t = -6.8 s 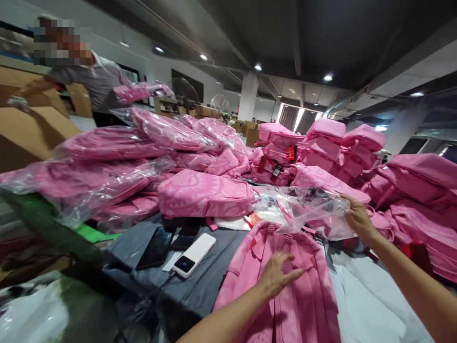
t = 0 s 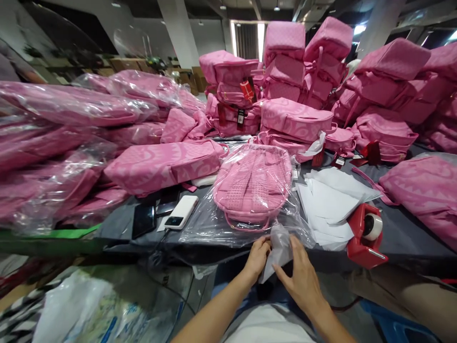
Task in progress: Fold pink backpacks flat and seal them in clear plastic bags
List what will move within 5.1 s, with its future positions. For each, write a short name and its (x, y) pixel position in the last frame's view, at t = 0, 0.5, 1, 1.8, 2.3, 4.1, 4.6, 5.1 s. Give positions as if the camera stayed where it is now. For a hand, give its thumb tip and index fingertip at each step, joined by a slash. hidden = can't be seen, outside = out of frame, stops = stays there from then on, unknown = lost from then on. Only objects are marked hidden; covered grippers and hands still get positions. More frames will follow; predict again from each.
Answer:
clear plastic bag: (248, 198) (248, 198) (248, 198) (248, 198) (248, 198) (254, 196) (260, 200) (265, 203)
hang tags with tissue wrap: (278, 252) (287, 258) (282, 256) (273, 271) (285, 276) (275, 213) hidden hidden
left hand: (270, 247)/(276, 241) (290, 266)/(289, 250) (279, 258)/(276, 259) (268, 255)/(269, 256) (275, 255)/(278, 257) (281, 211)/(282, 199) unknown
right hand: (278, 265)/(286, 240) (297, 251)/(287, 242) (299, 255)/(291, 236) (292, 266)/(288, 260) (302, 285)/(298, 268) (332, 206)/(321, 204) unknown

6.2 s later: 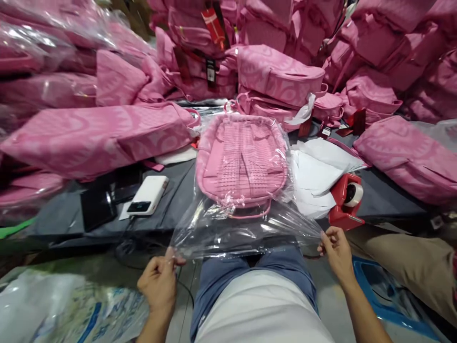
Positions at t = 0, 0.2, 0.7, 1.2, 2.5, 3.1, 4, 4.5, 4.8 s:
pink backpack: (243, 160) (243, 160) (243, 160) (243, 169) (243, 169) (243, 169) (243, 169) (245, 167) (247, 168)
clear plastic bag: (244, 191) (249, 191) (245, 176) (242, 182) (247, 193) (244, 185) (247, 182) stops
left hand: (170, 252)/(168, 271) (165, 272)/(168, 252) (233, 212)/(238, 195) (219, 221)/(210, 193) (157, 231)/(169, 230) (149, 233)/(167, 228) (170, 219)/(180, 220) (244, 214)/(239, 206) (239, 217)/(238, 217)
right hand: (321, 233)/(326, 237) (331, 237)/(330, 228) (257, 205)/(255, 194) (290, 215)/(292, 197) (317, 223)/(316, 216) (327, 216)/(317, 216) (316, 196)/(311, 201) (322, 198)/(314, 203) (325, 198)/(316, 203)

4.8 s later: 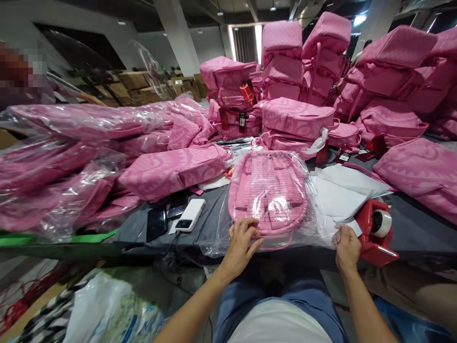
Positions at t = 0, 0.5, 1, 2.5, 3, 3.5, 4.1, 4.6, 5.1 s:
pink backpack: (268, 193) (270, 193) (262, 192) (263, 192) (263, 192) (266, 193) (266, 194) (264, 193) (258, 193)
clear plastic bag: (269, 205) (271, 205) (262, 203) (262, 203) (263, 202) (268, 204) (269, 204) (264, 204) (260, 202)
left hand: (260, 238)/(259, 239) (263, 225)/(260, 230) (262, 225)/(258, 230) (262, 224)/(258, 227) (260, 227)/(258, 225) (239, 222)/(237, 226) stops
right hand: (344, 223)/(337, 229) (336, 218)/(330, 225) (397, 250)/(400, 254) (283, 220)/(286, 213) (278, 230)/(287, 225) (334, 225)/(341, 225) (389, 239)/(394, 247) (391, 257)/(395, 270) (252, 250)/(261, 250)

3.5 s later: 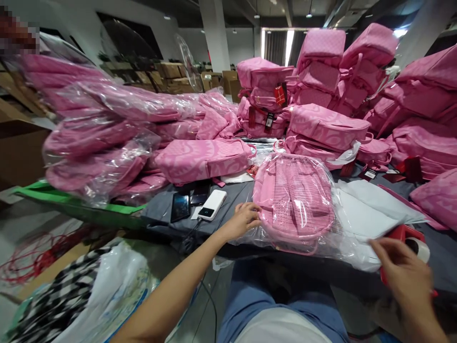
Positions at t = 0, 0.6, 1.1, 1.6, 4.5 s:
pink backpack: (293, 198) (292, 198) (282, 197) (294, 196) (138, 94)
clear plastic bag: (293, 210) (294, 209) (280, 207) (295, 205) (134, 93)
pink patterned backpack: (203, 159) (203, 159) (203, 159) (203, 159) (209, 136)
left hand: (262, 222)/(259, 225) (262, 222)/(260, 225) (262, 224)/(260, 223) (262, 222)/(260, 225) (249, 215)/(247, 206)
right hand: (368, 245)/(373, 247) (424, 274)/(427, 283) (433, 294)/(431, 309) (284, 254)/(292, 256) (225, 116)/(237, 129)

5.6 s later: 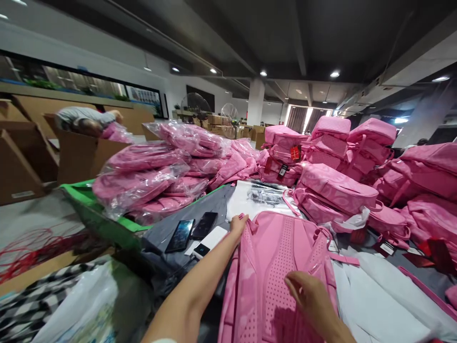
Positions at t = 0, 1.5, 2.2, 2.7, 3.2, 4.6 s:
pink patterned backpack: (280, 281) (283, 282) (284, 268) (287, 282) (287, 273) (284, 285)
left hand: (254, 211)/(249, 217) (273, 218)/(272, 217) (315, 234)/(318, 233) (294, 332)/(296, 332) (279, 257)/(280, 245) (301, 264)/(297, 237)
right hand: (292, 276)/(290, 282) (310, 321)/(306, 326) (330, 235)/(335, 236) (327, 223)/(325, 231) (303, 227)/(305, 222) (303, 239)/(301, 236)

